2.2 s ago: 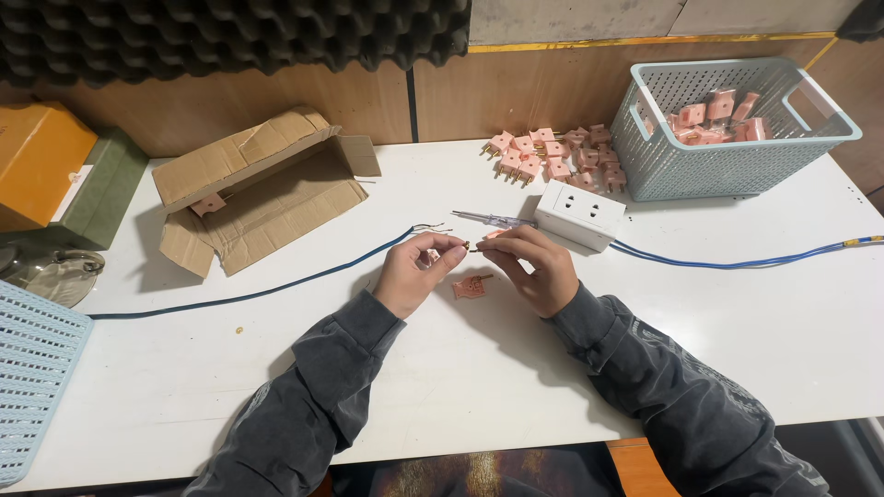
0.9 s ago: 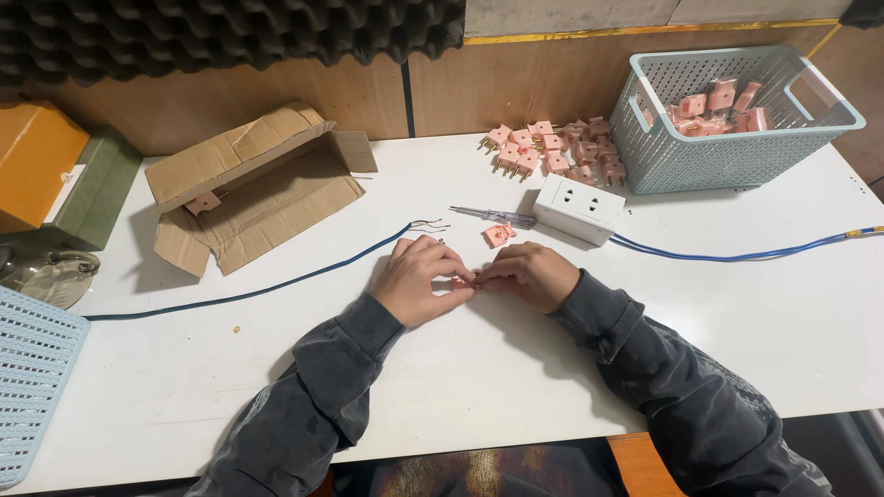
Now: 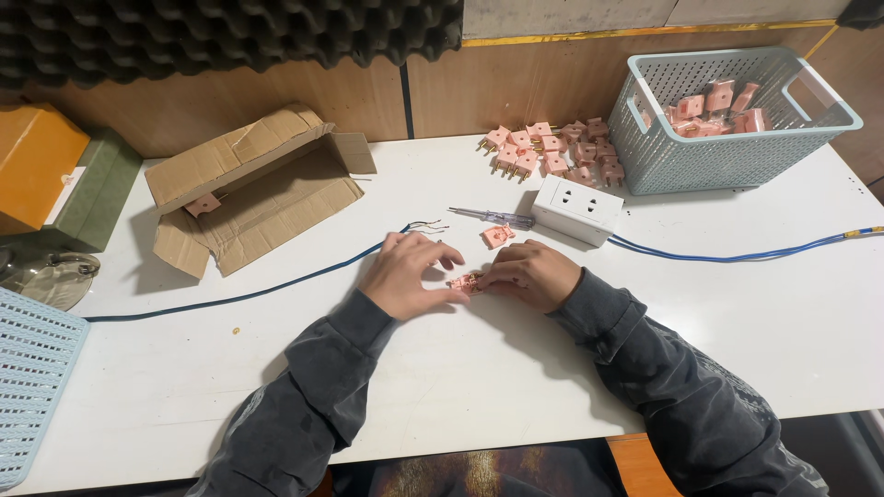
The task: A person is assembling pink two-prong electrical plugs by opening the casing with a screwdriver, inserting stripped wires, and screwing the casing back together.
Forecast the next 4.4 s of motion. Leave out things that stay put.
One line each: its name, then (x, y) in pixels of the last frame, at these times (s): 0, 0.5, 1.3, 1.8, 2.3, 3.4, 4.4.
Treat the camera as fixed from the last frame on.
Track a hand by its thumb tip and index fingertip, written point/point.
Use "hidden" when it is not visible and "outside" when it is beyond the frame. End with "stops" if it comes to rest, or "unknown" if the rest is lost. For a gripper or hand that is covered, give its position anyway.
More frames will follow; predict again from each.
clear-handled screwdriver: (495, 217) (495, 217) (495, 217) (498, 209) (502, 236) (487, 254) (480, 260)
left hand: (465, 299)/(459, 265) (434, 265)/(431, 244) (475, 293)/(472, 267) (472, 293)/(469, 277) stops
right hand: (485, 289)/(483, 286) (494, 261)/(493, 255) (513, 235)/(521, 214) (512, 219)/(519, 206) (517, 224)/(508, 206) (494, 249)/(483, 228) (474, 252)/(469, 233)

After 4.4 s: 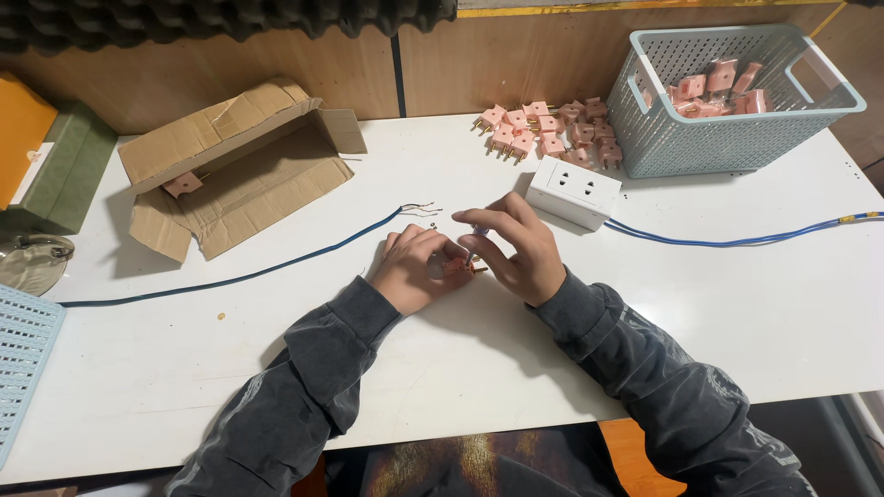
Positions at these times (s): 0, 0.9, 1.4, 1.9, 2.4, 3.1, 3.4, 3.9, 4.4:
pink plug cover: (484, 220) (484, 220) (484, 220) (484, 220) (484, 220) (476, 219) (473, 218) (464, 242) (457, 260)
clear-handled screwdriver: (475, 244) (476, 244) (469, 250) (465, 247) (506, 186) (483, 205) stops
left hand: (470, 277)/(457, 264) (475, 275)/(465, 261) (473, 275)/(463, 262) (473, 276)/(464, 263) (471, 272)/(461, 244) (408, 231)/(410, 213) (454, 246)/(449, 208) (456, 270)/(445, 205) (444, 280)/(450, 224)
right hand: (468, 236)/(463, 216) (474, 219)/(466, 205) (469, 226)/(463, 213) (465, 224)/(460, 205) (520, 188)/(518, 184) (491, 232)/(462, 216) (476, 227)/(466, 182) (467, 256)/(460, 223) (463, 277)/(454, 252)

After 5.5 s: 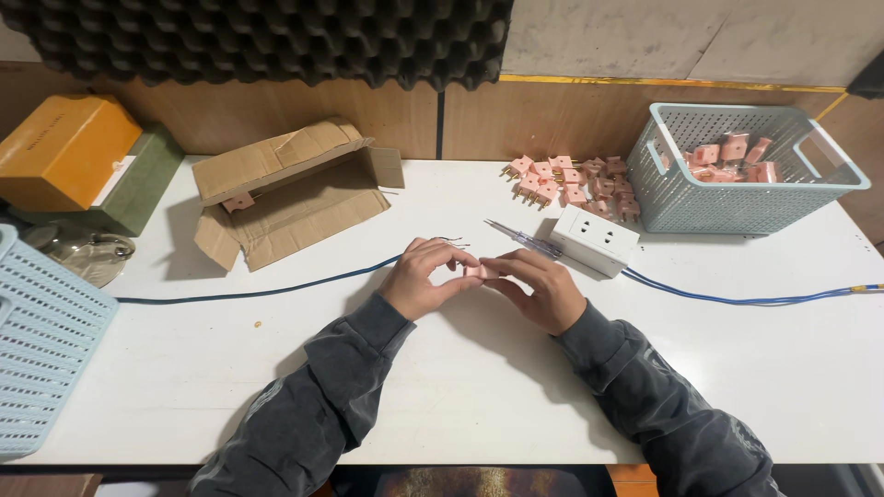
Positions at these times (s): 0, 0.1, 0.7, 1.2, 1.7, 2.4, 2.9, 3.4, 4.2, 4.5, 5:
pink plug body with prongs: (475, 273) (473, 263) (446, 228) (449, 234) (464, 257) (467, 252) (456, 233) (430, 215) (463, 236) (467, 240) (444, 217)
pink plug cover: (475, 271) (473, 260) (447, 226) (449, 230) (465, 253) (467, 249) (457, 230) (431, 213) (463, 235) (467, 238) (444, 217)
small dark screw: (457, 268) (457, 268) (457, 268) (457, 268) hidden hidden (450, 272) (455, 254) (464, 246) hidden hidden
left hand: (479, 281)/(476, 265) (476, 271)/(475, 256) (439, 235)/(437, 231) (442, 240)/(442, 241) (460, 259)/(465, 265) (456, 254)/(464, 257) (449, 238)/(454, 229) (432, 224)/(425, 214) (467, 246)/(468, 233) (464, 250)/(464, 237) (442, 229)/(438, 217)
right hand: (490, 282)/(484, 264) (487, 273)/(480, 250) (463, 254)/(464, 252) (481, 251)/(484, 248) (475, 251)/(477, 250) (483, 235)/(475, 220) (453, 277)/(456, 266) (458, 261)/(460, 255) (473, 242)/(475, 241) (477, 239)/(492, 226) (534, 247)/(539, 238)

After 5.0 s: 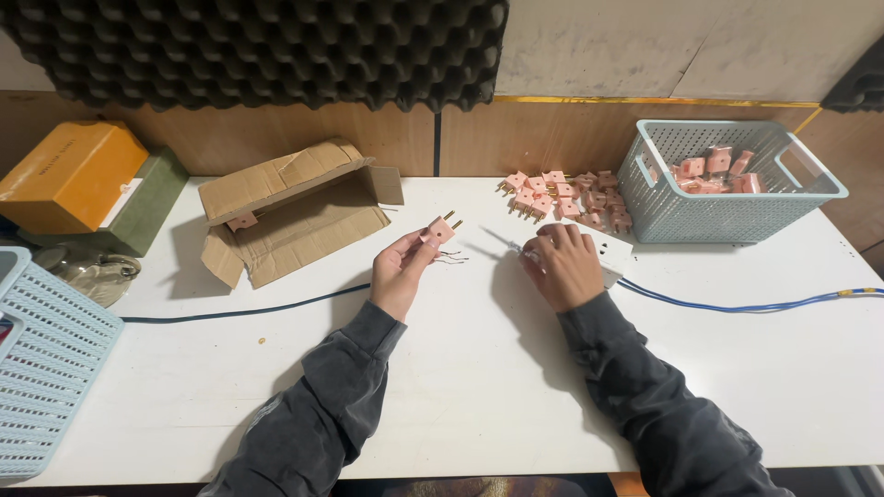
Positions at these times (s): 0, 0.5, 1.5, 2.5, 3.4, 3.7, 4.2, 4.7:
pink plug body with prongs: (439, 232) (441, 236) (441, 236) (452, 243) (445, 238) (445, 238) (461, 252) (475, 269)
pink plug cover: (439, 232) (441, 236) (441, 236) (452, 243) (445, 238) (445, 238) (461, 252) (475, 269)
clear-handled screwdriver: (515, 247) (497, 266) (485, 265) (490, 273) (492, 268) (488, 272) (495, 277) (504, 275)
left hand: (438, 243)/(433, 232) (441, 246)/(436, 235) (443, 251)/(433, 238) (452, 253)/(447, 242) (445, 254)/(431, 240) (443, 250)/(435, 240) (459, 264)/(453, 263) (472, 280)/(467, 279)
right hand: (527, 259)/(532, 250) (503, 275)/(504, 263) (501, 278)/(489, 264) (492, 289)/(488, 274) (497, 279)/(491, 267) (486, 283)/(498, 272) (485, 281)/(493, 272) (499, 275)/(497, 274)

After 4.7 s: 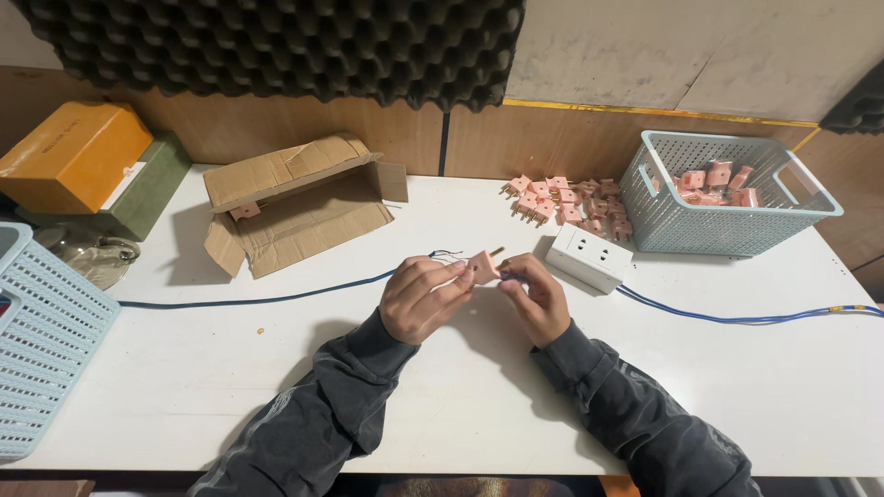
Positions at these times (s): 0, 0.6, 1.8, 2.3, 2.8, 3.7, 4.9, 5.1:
pink plug body with prongs: (482, 268) (481, 270) (485, 275) (483, 272) (473, 267) (448, 209) (295, 205) (276, 204)
pink plug cover: (482, 268) (481, 270) (485, 275) (483, 272) (473, 267) (448, 209) (295, 205) (276, 204)
clear-handled screwdriver: (508, 276) (505, 285) (505, 285) (507, 292) hidden hidden (559, 262) (559, 262)
left hand: (479, 279)/(474, 277) (480, 278)/(476, 276) (484, 284)/(481, 283) (479, 278)/(480, 278) (460, 268)/(466, 273) (480, 222)/(461, 192) (437, 248)/(420, 221) (435, 251)/(418, 222)
right hand: (502, 276)/(500, 275) (492, 297)/(504, 279) (509, 279)/(502, 290) (519, 286)/(510, 314) (501, 285)/(500, 274) (453, 219)/(454, 196) (297, 217)/(299, 202) (318, 244)/(328, 222)

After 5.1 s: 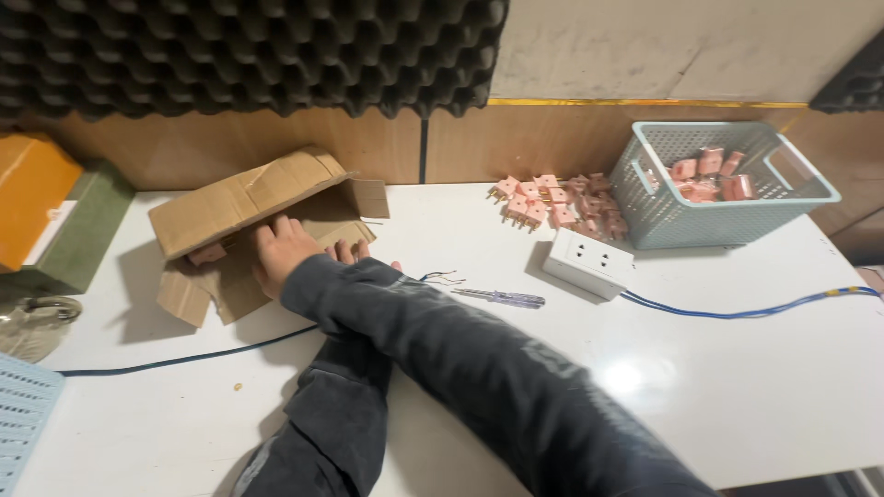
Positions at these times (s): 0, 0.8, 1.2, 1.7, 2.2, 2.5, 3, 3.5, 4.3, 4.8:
clear-handled screwdriver: (501, 297) (501, 297) (501, 297) (501, 297) (487, 271) (528, 247) (538, 255) (511, 277) (485, 281) (481, 281)
pink two-prong plug: hidden (502, 207) (472, 223) (425, 269) (430, 273) (429, 268) (424, 292) (445, 306) stops
left hand: (384, 265)/(364, 236) (395, 256)/(373, 231) (410, 259)/(402, 233) (418, 276)/(425, 239) (427, 285)/(422, 263) (418, 270)/(428, 244) (437, 307)/(424, 262) (450, 321)/(447, 301) (455, 328)/(446, 307) (454, 324)/(447, 289)
right hand: (256, 270)/(266, 246) (502, 223)/(510, 201) (469, 240)/(476, 209) (469, 280)/(469, 247) (490, 277)/(488, 263) (513, 242)/(517, 233) (518, 244)/(517, 227) (484, 283)/(480, 260) (459, 294)/(464, 261) (452, 270)/(446, 257)

